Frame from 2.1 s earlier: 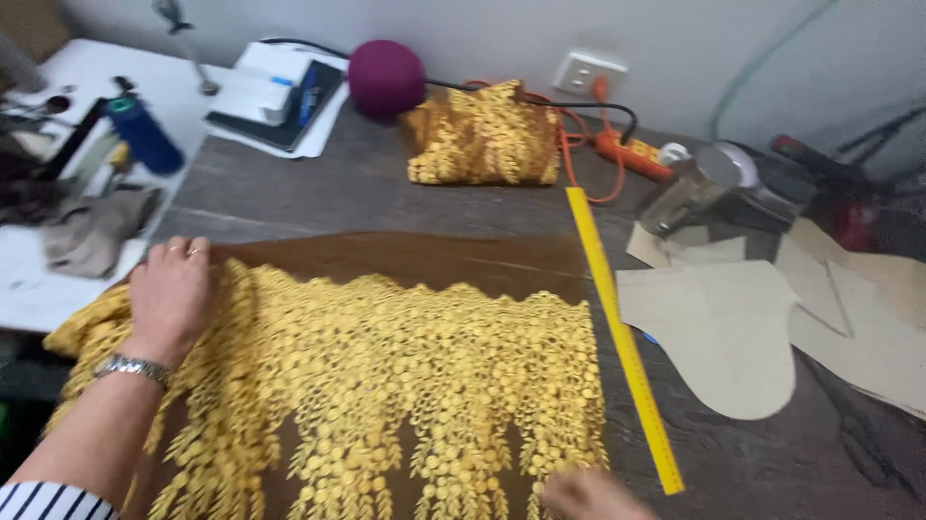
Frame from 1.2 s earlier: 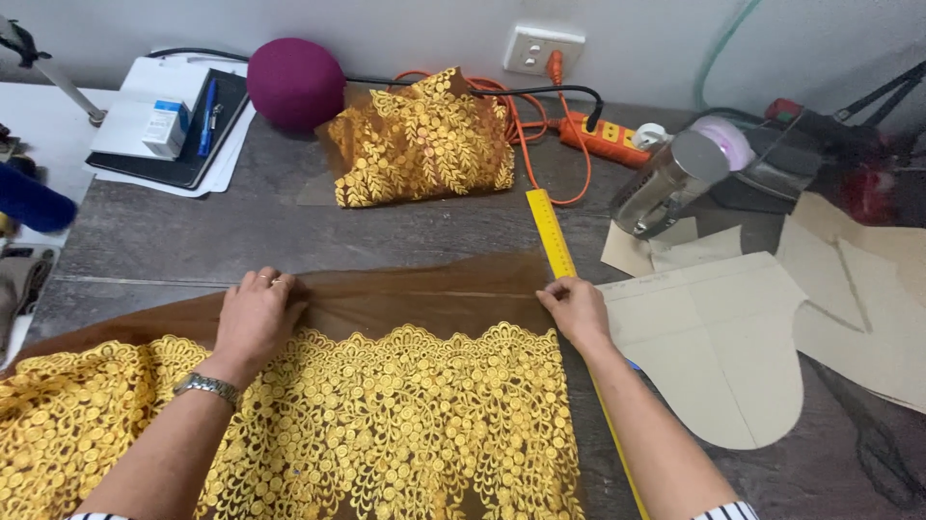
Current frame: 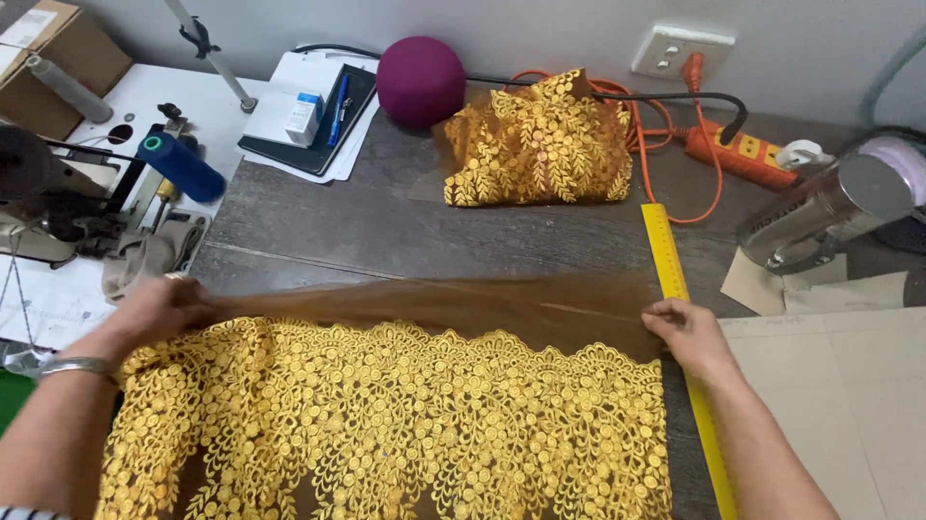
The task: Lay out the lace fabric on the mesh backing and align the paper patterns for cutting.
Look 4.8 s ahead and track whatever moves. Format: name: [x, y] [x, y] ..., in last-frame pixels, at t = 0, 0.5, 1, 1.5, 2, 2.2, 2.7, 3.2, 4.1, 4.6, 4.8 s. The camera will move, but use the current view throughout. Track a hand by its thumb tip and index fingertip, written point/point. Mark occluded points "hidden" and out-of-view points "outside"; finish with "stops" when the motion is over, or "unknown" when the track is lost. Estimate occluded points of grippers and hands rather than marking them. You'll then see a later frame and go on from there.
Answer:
yellow lace fabric on brown mesh: [391, 402] [402, 390] [397, 398] [400, 392] [403, 382] [394, 381] [386, 385] [386, 393] [386, 385] stops
left hand: [210, 315]/[206, 320] [309, 263]/[293, 241] [355, 301]/[359, 272] [360, 321]/[354, 288] [381, 335]/[374, 325] [377, 329]/[372, 319] [377, 335]/[372, 332] [389, 316]/[378, 319] [386, 325]/[381, 326] [377, 330]/[372, 329] [377, 327]/[372, 331]
right hand: [643, 318]/[641, 314] [671, 325]/[675, 319] [675, 374]/[675, 370] [591, 351]/[595, 312] [632, 419]/[638, 427] [568, 402]/[581, 397] [542, 398]/[547, 398] [549, 402]/[547, 402] stops

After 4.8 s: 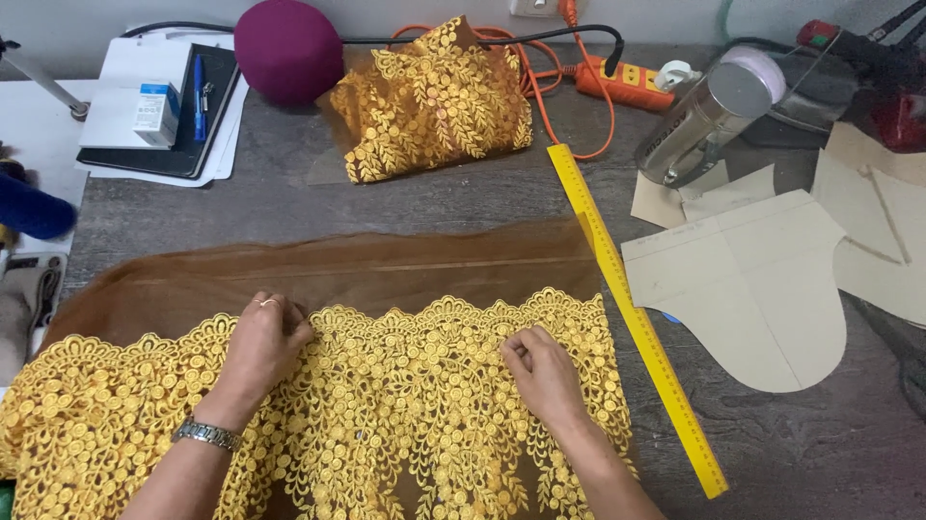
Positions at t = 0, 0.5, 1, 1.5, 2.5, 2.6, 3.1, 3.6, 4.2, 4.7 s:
yellow lace fabric on brown mesh: [333, 383] [332, 385] [340, 380] [332, 387] [347, 386] [346, 388] [337, 380] [328, 378] [351, 360] [371, 353]
left hand: [308, 332]/[303, 337] [313, 332]/[300, 330] [323, 336]/[306, 334] [257, 364]/[237, 344] [91, 300]/[72, 297] [105, 301]/[83, 294] [98, 227]/[92, 230] [340, 331]/[341, 298] [383, 345]/[380, 290] [531, 363]/[528, 346]
right hand: [501, 353]/[504, 356] [504, 357]/[506, 358] [504, 357]/[504, 355] [498, 353]/[501, 351] [464, 414]/[473, 363] [463, 416]/[472, 364] [464, 421]/[472, 368] [424, 404]/[424, 353] [500, 355]/[510, 307] [584, 343]/[592, 344]

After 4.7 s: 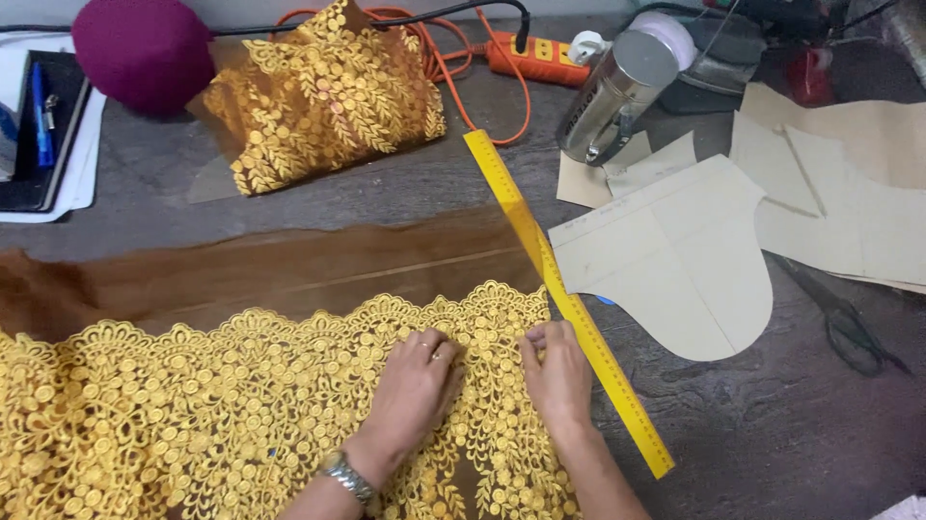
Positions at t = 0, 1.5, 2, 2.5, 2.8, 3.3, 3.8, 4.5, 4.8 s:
long yellow ruler: [569, 303] [569, 303] [569, 303] [569, 303] [570, 299] [589, 285] stops
left hand: [464, 371]/[460, 352] [475, 360]/[465, 361] [477, 361]/[474, 357] [450, 379]/[473, 344] [500, 384]/[541, 326] [533, 377]/[549, 318] [502, 383]/[525, 342] [463, 395]/[478, 350] [405, 373]/[419, 355]
right hand: [520, 339]/[528, 339] [534, 314]/[553, 310] [553, 323]/[552, 326] [549, 320]/[553, 321] [549, 321]/[564, 316] [555, 331]/[551, 310] [524, 330]/[509, 313] [493, 352]/[493, 320] [491, 353]/[491, 320]

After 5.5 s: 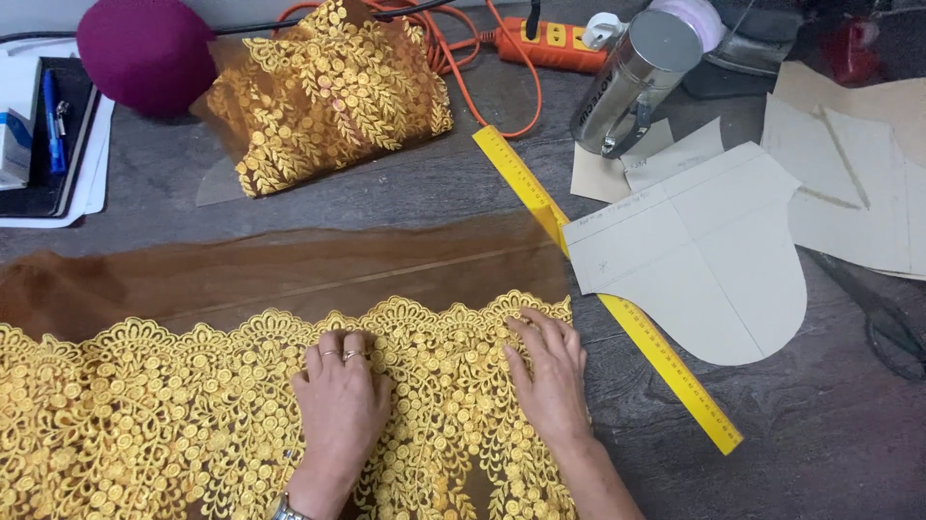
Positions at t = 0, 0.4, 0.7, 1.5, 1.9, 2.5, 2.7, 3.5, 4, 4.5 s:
yellow lace fabric on brown mesh: [297, 381] [294, 384] [293, 385] [299, 383] [299, 383] [308, 383] [305, 385] [273, 404] [261, 409] [258, 408]
left hand: [384, 375]/[366, 342] [433, 381]/[423, 329] [426, 376]/[393, 314] [463, 384]/[457, 339] [450, 380]/[442, 354] [543, 367]/[532, 309] [540, 367]/[529, 308] [495, 377]/[491, 321] [427, 407]/[430, 355] [412, 364]/[405, 332]
right hand: [501, 350]/[507, 318] [496, 357]/[509, 316] [485, 371]/[513, 317] [495, 371]/[505, 323] [500, 374]/[506, 331] [542, 353]/[563, 309] [561, 351]/[579, 308] [493, 349]/[499, 301] [480, 362]/[491, 310] [479, 364]/[491, 310]

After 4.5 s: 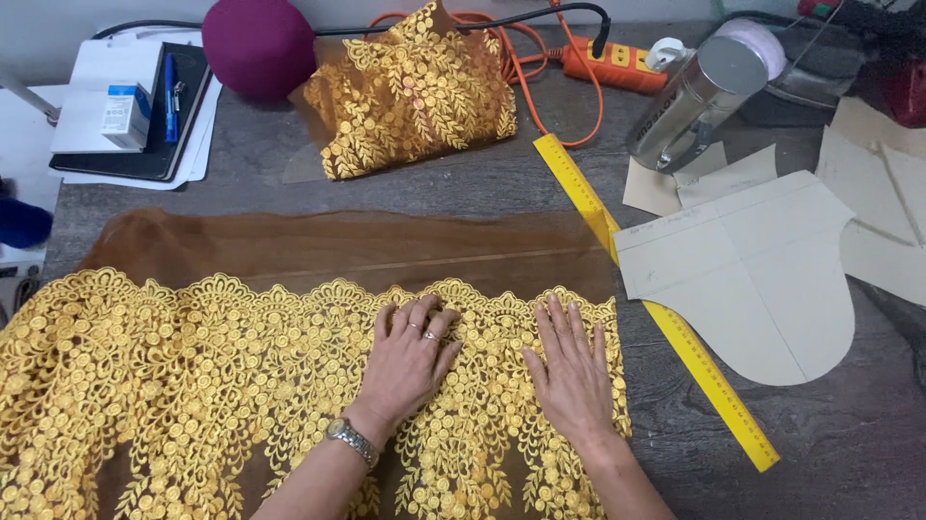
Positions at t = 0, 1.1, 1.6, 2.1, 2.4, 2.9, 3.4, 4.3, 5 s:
yellow lace fabric on brown mesh: [321, 367] [321, 371] [324, 375] [343, 384] [358, 398] [326, 472] [313, 464] [328, 383] [313, 333]
left hand: [463, 345]/[457, 315] [349, 321]/[334, 301] [463, 358]/[461, 312] [487, 386]/[491, 335] [478, 373]/[476, 324] [499, 435]/[459, 395] outside/[160, 494] [134, 302]/[101, 293] [338, 165]/[346, 124]
right hand: [524, 353]/[539, 304] [526, 352]/[539, 304] [515, 351]/[528, 306] [557, 383]/[573, 341] [621, 366]/[635, 326] [487, 395]/[473, 343] [486, 399]/[471, 347] [538, 374]/[544, 324] [463, 477]/[475, 437]

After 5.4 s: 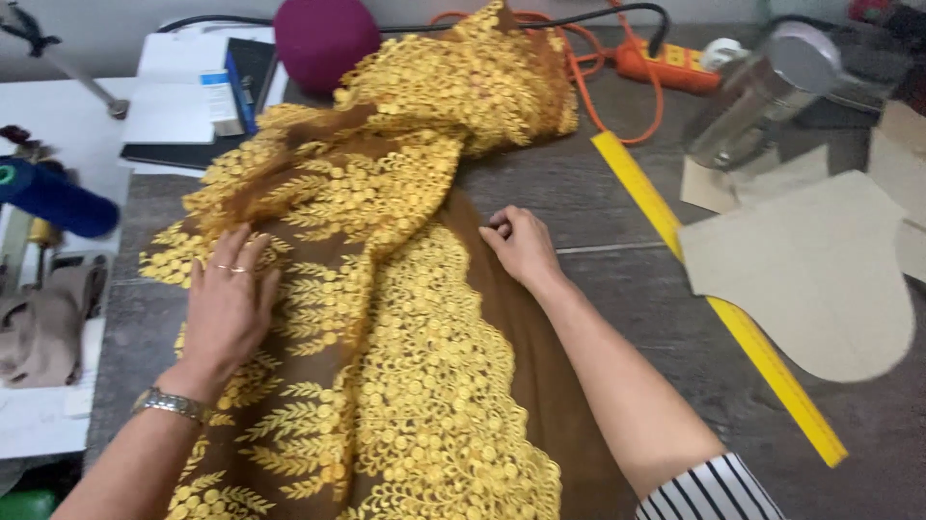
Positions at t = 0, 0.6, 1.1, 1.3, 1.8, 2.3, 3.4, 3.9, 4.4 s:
yellow lace fabric on brown mesh: [362, 318] [399, 321] [397, 312] [378, 311] [394, 319] [397, 330] [445, 317] [451, 324] [419, 350]
left hand: [283, 275]/[272, 239] [303, 283]/[289, 246] [337, 277]/[325, 239] [391, 321]/[373, 268] [367, 310]/[361, 271] [497, 308]/[513, 302] [553, 278]/[565, 266] [496, 292]/[512, 259] [369, 369]/[362, 314]
right hand: [488, 236]/[497, 227] [631, 277]/[644, 277] [602, 233]/[600, 224] [544, 259]/[533, 239] [578, 325]/[604, 295] [490, 417]/[488, 397] outside/[363, 455] [481, 394]/[499, 351] [513, 319]/[527, 280]

